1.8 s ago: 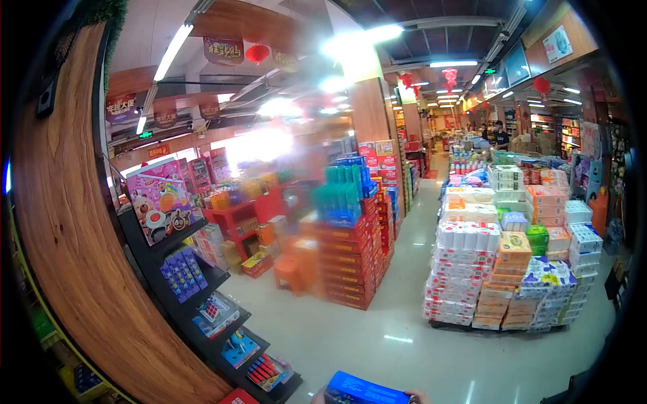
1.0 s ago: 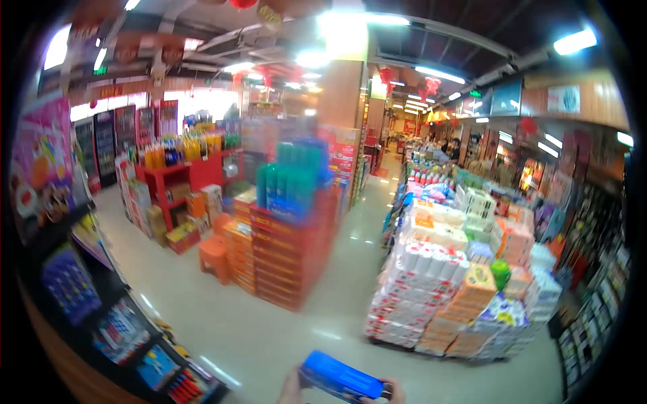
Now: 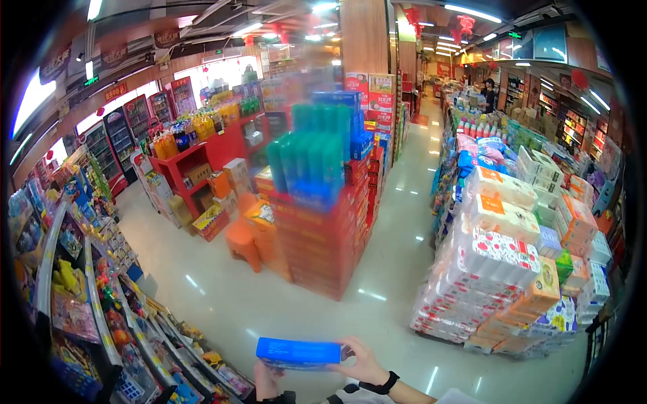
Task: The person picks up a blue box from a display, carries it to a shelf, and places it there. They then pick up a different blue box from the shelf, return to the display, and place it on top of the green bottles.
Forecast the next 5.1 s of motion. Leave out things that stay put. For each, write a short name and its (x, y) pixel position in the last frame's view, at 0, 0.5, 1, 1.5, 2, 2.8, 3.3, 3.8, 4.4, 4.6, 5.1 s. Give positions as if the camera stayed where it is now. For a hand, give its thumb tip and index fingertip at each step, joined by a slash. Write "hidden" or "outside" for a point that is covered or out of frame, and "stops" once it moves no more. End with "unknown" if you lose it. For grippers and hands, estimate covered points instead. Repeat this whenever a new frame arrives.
blue box: (299, 353) (305, 302) (254, 252) (235, 236) (244, 190) (275, 190) stops
left hand: (259, 354)/(271, 355) (272, 312)/(280, 315) (226, 262)/(239, 270) (216, 248)/(226, 254) (230, 202)/(234, 206) (263, 200)/(265, 203) (266, 193)/(271, 196) (267, 191)/(272, 191) (268, 193)/(272, 194) (268, 191)/(272, 194) (261, 214)/(263, 219)
right hand: (329, 365)/(334, 343) (329, 303)/(334, 285) (274, 258)/(277, 240) (249, 235)/(254, 222) (256, 191)/(261, 180) (278, 185)/(281, 178) (281, 186)/(284, 180) (281, 188)/(284, 183) (279, 186)/(282, 181) (277, 186)/(281, 179) (271, 194)/(277, 189)

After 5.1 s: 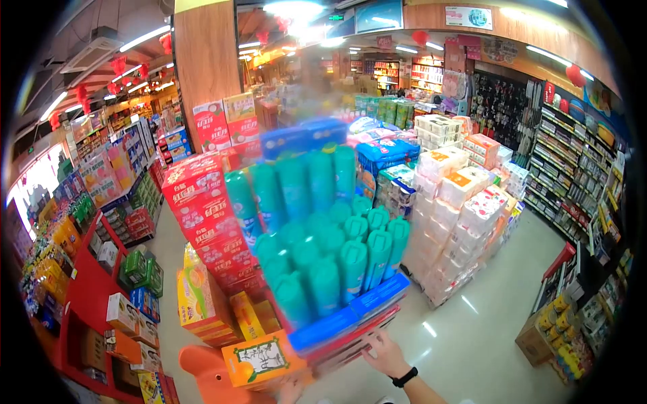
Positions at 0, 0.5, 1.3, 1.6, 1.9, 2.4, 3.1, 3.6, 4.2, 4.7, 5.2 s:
left hand: (300, 376)/(301, 376) (395, 365)/(391, 367) (454, 347)/(448, 351) (493, 325)/(488, 327) (518, 323)/(514, 326) (544, 332)/(540, 334) (576, 339)/(574, 341) unknown
right hand: (366, 350)/(365, 337) (449, 367)/(449, 364) (521, 369)/(520, 370) (549, 376)/(549, 379) (542, 390)/(538, 396) unknown

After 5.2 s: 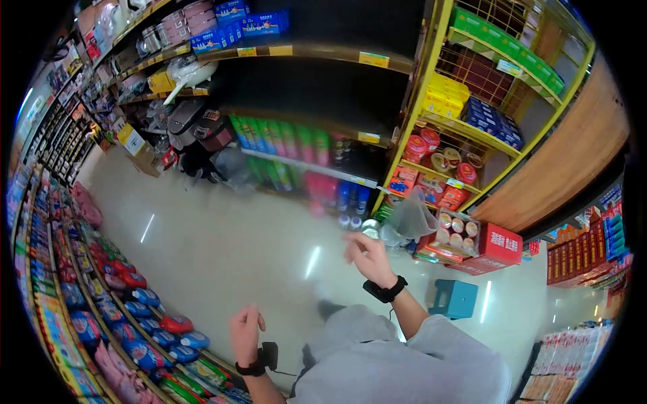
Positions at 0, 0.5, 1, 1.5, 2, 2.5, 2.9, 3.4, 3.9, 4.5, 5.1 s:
blue box: (265, 24) (265, 24) (265, 24) (265, 24) (265, 24) (258, 23) (255, 23) (222, 35) (263, 162) (363, 255) (453, 304)
left hand: (252, 304)/(259, 325) (216, 183)/(224, 182) (204, 111)/(208, 116) (207, 63)/(211, 63) (210, 51)/(215, 49) (218, 46)/(228, 42) (213, 44)/(223, 39) (221, 47)/(232, 49) (247, 118)/(256, 129) (373, 207)/(364, 218) (469, 252)/(458, 268)
right hand: (353, 250)/(344, 241) (304, 165)/(299, 158) (265, 87)/(264, 82) (231, 37)/(236, 27) (236, 22)/(243, 10) (259, 21)/(266, 10) (253, 22)/(260, 10) (217, 43)/(224, 24) (245, 182)/(263, 183) (347, 268)/(372, 285) (450, 322)/(465, 342)

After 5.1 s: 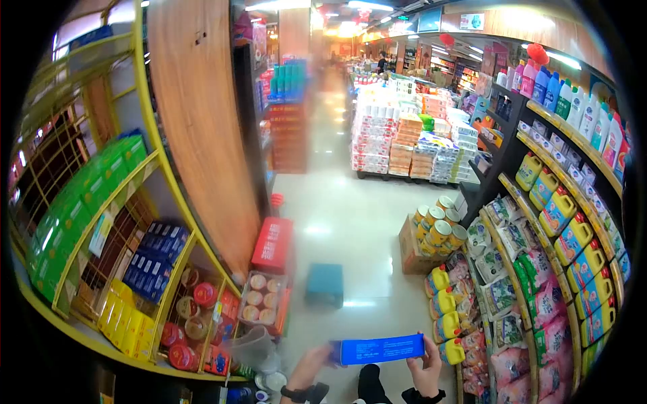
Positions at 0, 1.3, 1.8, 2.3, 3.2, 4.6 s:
blue box: (380, 349) (439, 195) (416, 167) (417, 142) (369, 121) (318, 106)
left hand: (326, 346)/(339, 350) (410, 193)/(416, 203) (396, 162)/(400, 168) (398, 138)/(402, 145) (351, 125)/(356, 127) (304, 111)/(308, 113)
right hand: (407, 359)/(423, 336) (456, 195)/(462, 185) (431, 170)/(434, 164) (430, 145)/(433, 139) (380, 118)/(383, 113) (327, 102)/(328, 99)

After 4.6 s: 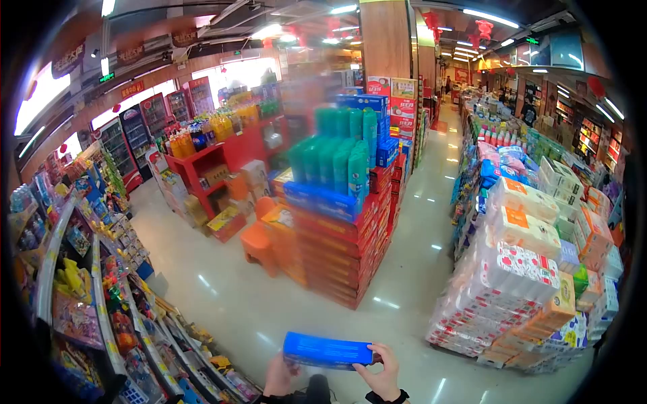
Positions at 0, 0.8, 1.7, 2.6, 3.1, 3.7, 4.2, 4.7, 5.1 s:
blue box: (328, 351) (255, 246) (284, 180) (300, 182) (303, 183) (304, 182) (304, 182) (304, 182) hidden
left hand: (280, 350)/(293, 356) (228, 255)/(236, 264) (265, 183)/(271, 186) (282, 179)/(289, 183) (285, 182)/(293, 185) (280, 180)/(290, 184) (282, 232)/(284, 238) (317, 271)/(314, 277) (354, 298)/(352, 302)
right hand: (354, 365)/(369, 347) (265, 247)/(277, 231) (293, 179)/(302, 168) (305, 182)/(313, 172) (304, 180)/(314, 172) (301, 184)/(310, 176) (297, 202)/(301, 201) (321, 298)/(332, 302) (328, 359)/(335, 366)

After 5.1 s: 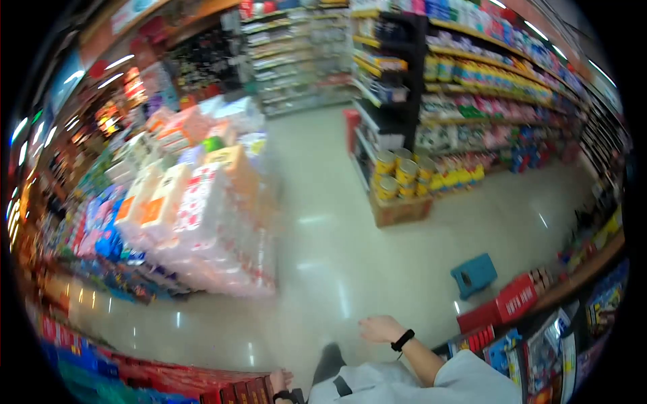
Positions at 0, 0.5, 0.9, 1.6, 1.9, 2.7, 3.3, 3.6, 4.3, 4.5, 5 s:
left hand: (279, 368)/(284, 368) (320, 290)/(323, 294) (385, 181)/(390, 184) (498, 150)/(499, 153) (508, 152)/(507, 157) (535, 156)/(535, 159) (563, 169)/(561, 173) (571, 170)/(571, 175) (586, 169)/(585, 170) (591, 174)/(591, 175) (615, 178)/(615, 179)
right hand: (361, 337)/(362, 328) (401, 277)/(404, 273) (398, 219)/(401, 228) (484, 156)/(480, 161) (504, 162)/(499, 163) (552, 146)/(549, 147) (574, 157)/(574, 159) (579, 161)/(579, 162) (594, 171)/(594, 172) (600, 180)/(600, 181) (615, 184)/(616, 185)

